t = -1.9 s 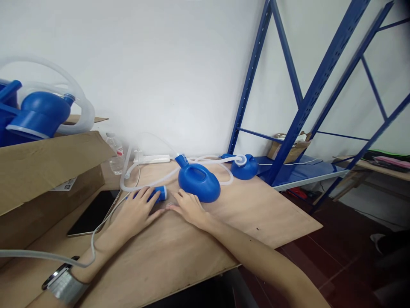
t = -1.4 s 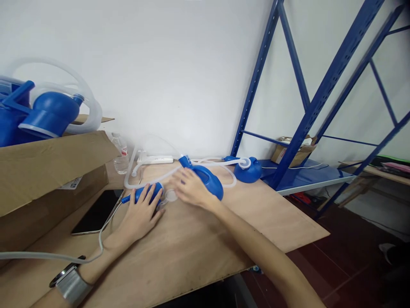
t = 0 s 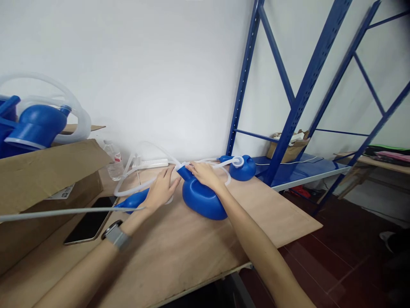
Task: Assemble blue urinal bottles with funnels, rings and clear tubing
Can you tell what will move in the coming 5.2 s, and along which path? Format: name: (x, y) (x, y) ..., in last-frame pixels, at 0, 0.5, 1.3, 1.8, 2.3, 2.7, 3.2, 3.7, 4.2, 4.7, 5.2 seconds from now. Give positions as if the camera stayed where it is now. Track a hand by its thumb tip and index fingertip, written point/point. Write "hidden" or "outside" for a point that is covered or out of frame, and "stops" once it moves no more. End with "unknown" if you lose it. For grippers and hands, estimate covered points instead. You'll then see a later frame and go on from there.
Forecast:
large blue urinal bottle: (204, 198) (209, 199) (208, 201) (214, 203) (215, 204) (216, 206) (218, 209) stops
white plastic ring: hidden hidden (177, 175) (186, 174) (184, 175) (181, 184) (181, 188) stops
clear flexible tubing: (117, 192) (95, 210) (88, 213) (103, 213) stops
left hand: (179, 177)/(175, 166) (182, 161)/(184, 164) (186, 171)/(183, 176) (192, 172)/(178, 181) (193, 173)/(182, 184) (178, 190)/(175, 190) (173, 197)/(173, 195) (174, 198)/(173, 195) (172, 197)/(175, 196) (170, 196)/(172, 196) (176, 198)/(177, 196)
right hand: (188, 167)/(190, 168) (188, 181)/(184, 168) (188, 183)/(183, 170) (190, 190)/(186, 183) (191, 192)/(189, 187) (191, 195)/(181, 183) (193, 200)/(181, 186) stops

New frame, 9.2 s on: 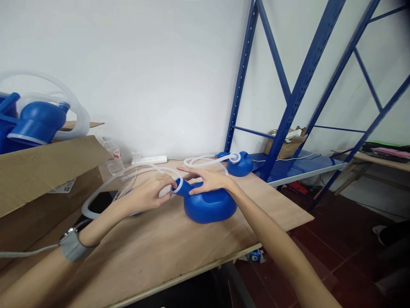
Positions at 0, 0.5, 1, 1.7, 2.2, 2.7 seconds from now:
large blue urinal bottle: (209, 204) (207, 206) (207, 204) (208, 216) (205, 215) (203, 216)
white plastic ring: (177, 185) (175, 186) (170, 187) (167, 187) stops
left hand: (170, 191)/(175, 190) (168, 191)/(170, 192) (166, 192)/(169, 190) (174, 191)/(168, 190) (173, 193)/(167, 186) (162, 190)/(159, 187)
right hand: (190, 194)/(177, 169) (175, 199)/(172, 187) (160, 183)/(170, 190) (154, 182)/(155, 186) (156, 182)/(159, 185) (138, 171)/(155, 188)

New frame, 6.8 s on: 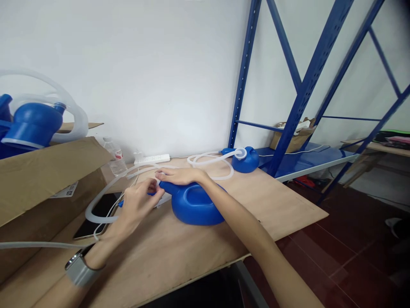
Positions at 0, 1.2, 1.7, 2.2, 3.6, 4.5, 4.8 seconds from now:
large blue urinal bottle: (197, 203) (219, 188) stops
blue funnel with handle: (128, 200) (128, 200) (143, 194) (137, 179) (143, 191) (156, 196) (161, 202)
white plastic ring: (158, 182) (173, 221) stops
white plastic ring: hidden (158, 188) (160, 191) (166, 194) (168, 195) (169, 183) (170, 187)
left hand: (161, 187)/(157, 189) (179, 227)/(173, 219) (144, 186)/(142, 182) (146, 181)/(136, 171) (149, 191)/(139, 188) (160, 203)/(154, 176) (170, 205)/(163, 177)
right hand: (152, 173)/(151, 174) (193, 183)/(188, 165) (164, 204)/(161, 199) (167, 199)/(162, 188) (163, 205)/(171, 207) (165, 193)/(166, 174) (163, 197)/(159, 175)

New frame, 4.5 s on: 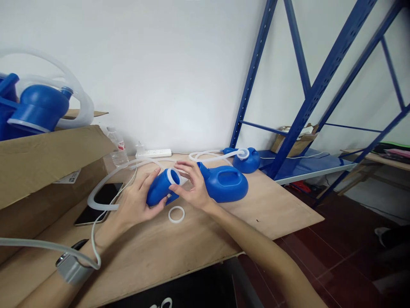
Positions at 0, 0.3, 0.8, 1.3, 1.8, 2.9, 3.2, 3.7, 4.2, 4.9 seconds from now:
large blue urinal bottle: (224, 183) (224, 183) (224, 183) (224, 183) (224, 183) (221, 185) (223, 187) (222, 194) (222, 195) (222, 197)
blue funnel with handle: (162, 187) (167, 194) (162, 191) (162, 192) (141, 169) (142, 188) stops
white plastic ring: (176, 214) (176, 214) (176, 214) (176, 214) (177, 214) (181, 169) (195, 169) (195, 168) (194, 169) (191, 170)
white plastic ring: (174, 176) (174, 180) (167, 179) (167, 180) (143, 157) (156, 178) stops
left hand: (163, 195)/(158, 168) (172, 199)/(168, 171) (166, 195)/(161, 172) (166, 198)/(161, 172) (149, 172)/(131, 151) (183, 167)/(184, 160) (197, 168)/(194, 160) (202, 169)/(197, 159) (200, 167)/(195, 160) (200, 170)/(192, 162)
right hand: (169, 186)/(171, 168) (166, 190)/(163, 168) (156, 192)/(163, 164) (155, 196)/(162, 169) (168, 216)/(165, 199) (206, 174)/(204, 156) (210, 181)/(207, 168) (211, 184)/(206, 174) (210, 184)/(206, 174) (200, 171)/(195, 156)

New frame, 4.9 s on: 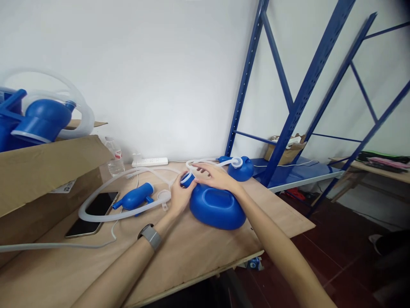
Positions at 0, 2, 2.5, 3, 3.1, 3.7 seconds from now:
large blue urinal bottle: (217, 205) (224, 198) stops
blue funnel with handle: (136, 197) (136, 197) (136, 197) (136, 197) (136, 197) (146, 183)
white plastic ring: (187, 179) (196, 173) stops
white plastic ring: (151, 187) (151, 187) (151, 187) (151, 187) (151, 184) (151, 173)
translucent round lid: (164, 195) (164, 195) (164, 192) (167, 171) (171, 172) (173, 177)
right hand: (195, 180)/(191, 165) (151, 200)/(151, 203) (155, 203)/(149, 202) (159, 176)/(158, 161) (161, 178)/(163, 161) (172, 174)/(169, 168)

